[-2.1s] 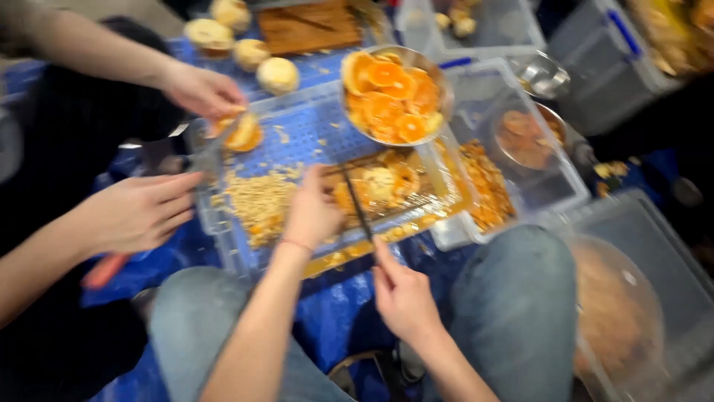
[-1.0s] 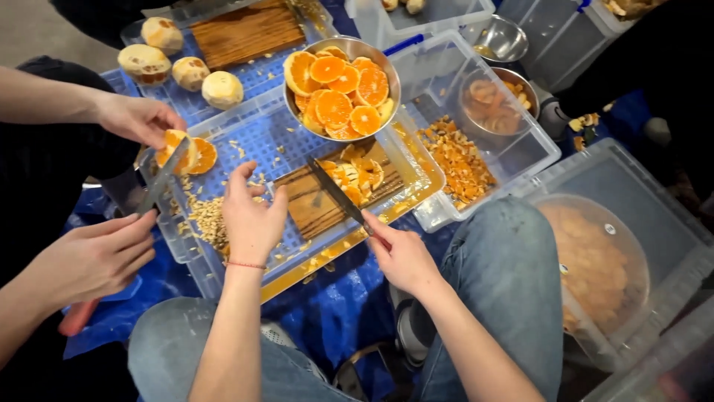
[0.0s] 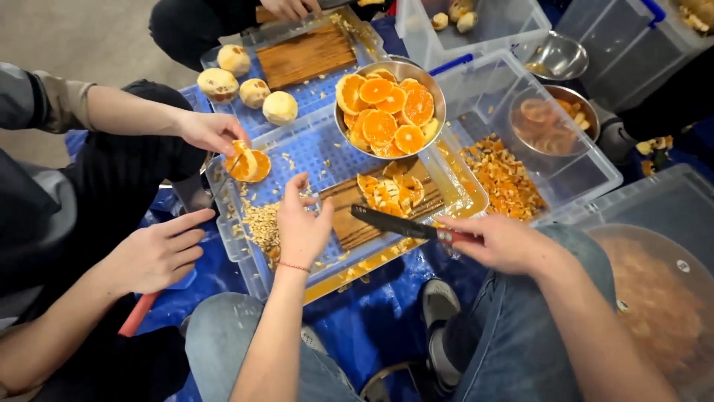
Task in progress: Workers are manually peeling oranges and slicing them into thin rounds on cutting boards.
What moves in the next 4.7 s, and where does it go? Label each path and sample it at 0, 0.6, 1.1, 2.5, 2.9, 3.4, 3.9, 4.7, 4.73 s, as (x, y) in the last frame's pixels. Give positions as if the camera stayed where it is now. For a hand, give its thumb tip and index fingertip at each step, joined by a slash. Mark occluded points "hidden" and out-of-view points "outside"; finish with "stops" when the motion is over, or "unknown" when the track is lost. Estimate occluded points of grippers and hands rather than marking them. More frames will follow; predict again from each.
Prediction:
red-handled kitchen knife: (422, 231) (427, 210) (399, 235) (369, 250) (365, 260) (357, 241) (416, 258) (398, 274) (397, 274)
round orange slice: hidden hidden (373, 92) (345, 216) (347, 214) (347, 209) (357, 207) (344, 217) (343, 217)
left hand: (329, 200)/(305, 177) (362, 172)/(349, 151) (374, 132)/(374, 105) (345, 232)/(333, 184) (337, 231)/(326, 184) (335, 226)/(329, 189) (364, 219)/(352, 179) (350, 232)/(333, 184) (349, 233)/(333, 185)
right hand: (454, 247)/(434, 223) (459, 214)/(438, 197) (424, 258)/(404, 233) (385, 295)/(377, 257) (383, 311)/(375, 271) (374, 286)/(365, 250) (428, 318)/(427, 274) (420, 328)/(409, 287) (419, 327)/(408, 285)

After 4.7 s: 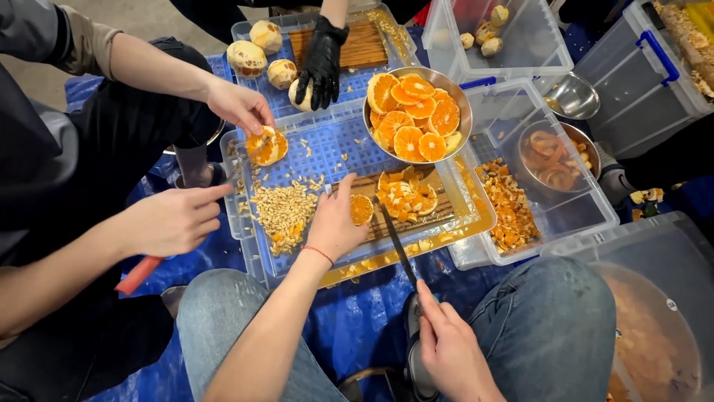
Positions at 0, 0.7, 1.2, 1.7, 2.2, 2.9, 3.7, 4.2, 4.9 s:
red-handled kitchen knife: (407, 271) (389, 253) (374, 239) (377, 252) (372, 251) (365, 240) (395, 261) (396, 266) (460, 238)
round orange slice: (358, 209) (356, 208) (359, 209) (362, 206) (362, 207) (363, 207) (362, 206) (376, 198) (398, 189)
left hand: (362, 226)/(353, 175) (361, 225)/(351, 174) (353, 228)/(344, 175) (348, 226)/(344, 175) (348, 222)/(346, 179) (347, 223)/(345, 179) (361, 231)/(355, 179) (375, 224)/(363, 173) (385, 208)/(381, 174)
right hand: (423, 326)/(417, 284) (398, 298)/(394, 260) (384, 283)/(381, 246) (387, 301)/(384, 261) (384, 303)/(380, 262) (374, 285)/(371, 247) (402, 292)/(401, 256) (396, 281)/(398, 247) (468, 285)/(466, 247)

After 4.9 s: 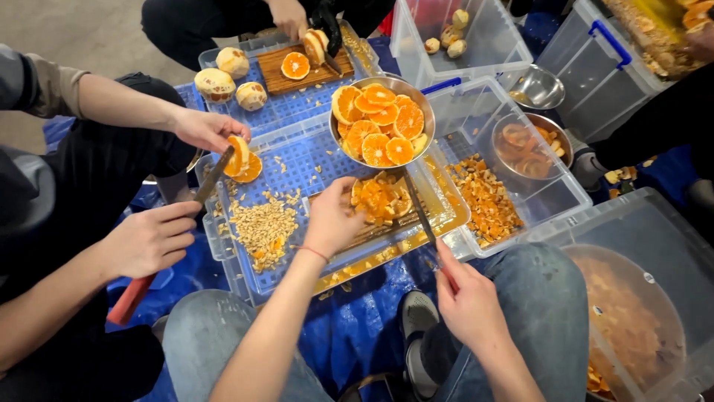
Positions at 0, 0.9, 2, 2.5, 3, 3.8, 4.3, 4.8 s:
red-handled kitchen knife: (431, 237) (405, 274) (468, 232) (399, 279) (366, 261) (356, 255) (357, 269) (390, 254)
pale orange end piece: hidden hidden (374, 131) (340, 231) (340, 223) (341, 222) (342, 225) (343, 217)
left hand: (359, 215)/(352, 183) (361, 209)/(357, 182) (380, 148)/(379, 113) (335, 252)/(335, 199) (335, 240)/(324, 198) (329, 235)/(318, 202) (324, 235)/(316, 200) (357, 220)/(322, 185)
right hand: (442, 281)/(438, 245) (416, 300)/(412, 266) (466, 262)/(473, 226) (416, 318)/(412, 278) (380, 309)/(374, 271) (369, 301)/(363, 265) (371, 311)/(364, 275) (397, 307)/(399, 271)

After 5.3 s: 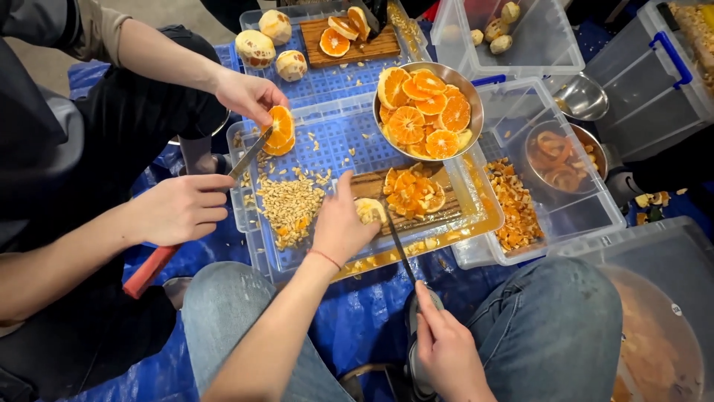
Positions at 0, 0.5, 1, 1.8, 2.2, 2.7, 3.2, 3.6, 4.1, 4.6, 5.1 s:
red-handled kitchen knife: (409, 274) (401, 266) (394, 255) (384, 257) (377, 248) (396, 249) (400, 261) (399, 270) (458, 239) (450, 244) (442, 240)
pale orange end piece: (369, 212) (370, 215) (369, 211) (369, 206) (369, 208) (360, 203) (365, 201) (384, 194) (417, 188) (425, 186) (425, 186)
left hand: (374, 226)/(352, 171) (361, 230)/(352, 177) (358, 225)/(346, 180) (352, 224)/(348, 184) (350, 225)/(345, 186) (350, 223)/(343, 181) (380, 205)/(361, 172) (390, 192)/(373, 168) (401, 166)/(389, 153) (399, 137)/(398, 114) (391, 86)/(386, 60)
right hand: (422, 323)/(418, 285) (413, 313)/(408, 276) (406, 301)/(399, 264) (398, 304)/(392, 268) (389, 291)/(385, 255) (405, 289)/(402, 254) (405, 287)/(405, 252) (396, 284)/(397, 251) (465, 281)/(466, 245) (458, 285)/(456, 250) (449, 287)/(450, 254)

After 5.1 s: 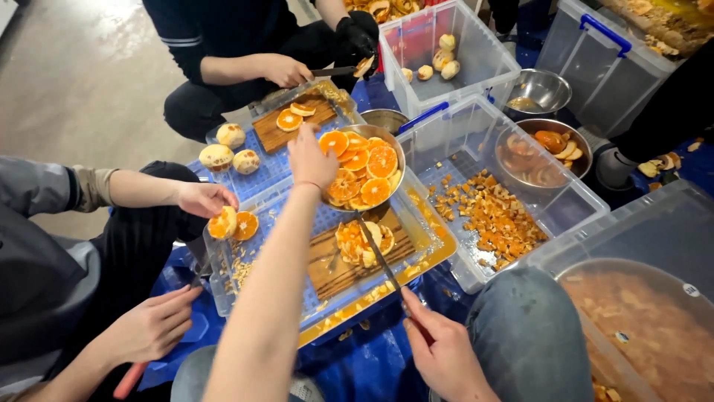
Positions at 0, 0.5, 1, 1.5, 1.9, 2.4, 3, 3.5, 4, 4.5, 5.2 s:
red-handled kitchen knife: (395, 285) (385, 300) (378, 314) (367, 310) (360, 303) (362, 309) (352, 306) (341, 300) (381, 322) (368, 309) (354, 303)
pale orange end piece: hidden (341, 138) (327, 265) stops
left hand: (327, 155)/(317, 135) (343, 157)/(342, 123) (328, 278)/(327, 234) (332, 271)/(313, 238) (324, 271)/(313, 241) (326, 271)/(311, 241) (320, 267)/(307, 241) (319, 267)/(306, 243) (340, 278)/(330, 232) (333, 281)/(317, 235) (329, 283)/(307, 239)
right hand: (410, 330)/(405, 296) (400, 342)/(395, 304) (395, 353)/(386, 314) (384, 356)/(374, 318) (374, 345)/(365, 309) (378, 353)/(368, 316) (369, 351)/(359, 316) (361, 341)/(351, 305) (398, 367)/(389, 330) (385, 352)/(374, 316) (372, 343)/(363, 308)

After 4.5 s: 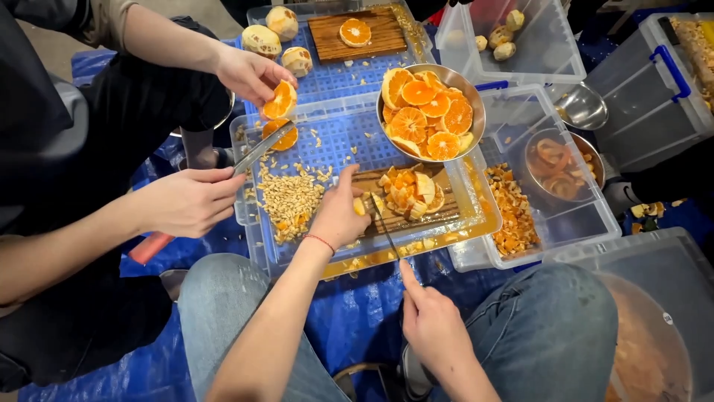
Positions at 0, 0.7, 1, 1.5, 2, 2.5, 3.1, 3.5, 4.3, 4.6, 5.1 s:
red-handled kitchen knife: (397, 256) (386, 246) (384, 248) (383, 247) (382, 247) (475, 280) (482, 269) (499, 273) (620, 288) (622, 279) (604, 254)
small wooden cutting board: (402, 200) (402, 200) (402, 200) (402, 200) (402, 200) (398, 198) (396, 201) (405, 202) (465, 209) (527, 154) (530, 167)
pale orange end piece: (425, 186) (425, 186) (425, 186) (425, 186) (425, 186) (425, 186) (425, 186) (438, 189) (516, 214) hidden hidden
pale orange end piece: (367, 205) (368, 204) (367, 207) (370, 205) (374, 204) (370, 205) (370, 205) (381, 208) (459, 212) (528, 150) (543, 166)
pile of chopped orange pieces: (412, 193) (412, 193) (412, 193) (412, 193) (412, 193) (412, 193) (412, 193) (422, 194) (492, 200) (553, 152) (534, 179)
left hand: (362, 220)/(358, 167) (356, 220)/(344, 168) (353, 217)/(347, 171) (353, 215)/(343, 173) (355, 213)/(348, 169) (362, 227)/(333, 195) (361, 222)/(334, 204) (363, 220)/(341, 211) (431, 227)/(405, 202) (506, 152)/(478, 139) (519, 152)/(496, 130)
right hand: (407, 299)/(402, 264) (397, 288)/(392, 253) (391, 288)/(390, 254) (395, 291)/(391, 255) (389, 288)/(387, 254) (479, 310)/(479, 275) (489, 287)/(484, 256) (505, 283)/(500, 258) (604, 318)/(630, 287) (607, 310)/(631, 280) (608, 271)/(608, 244)

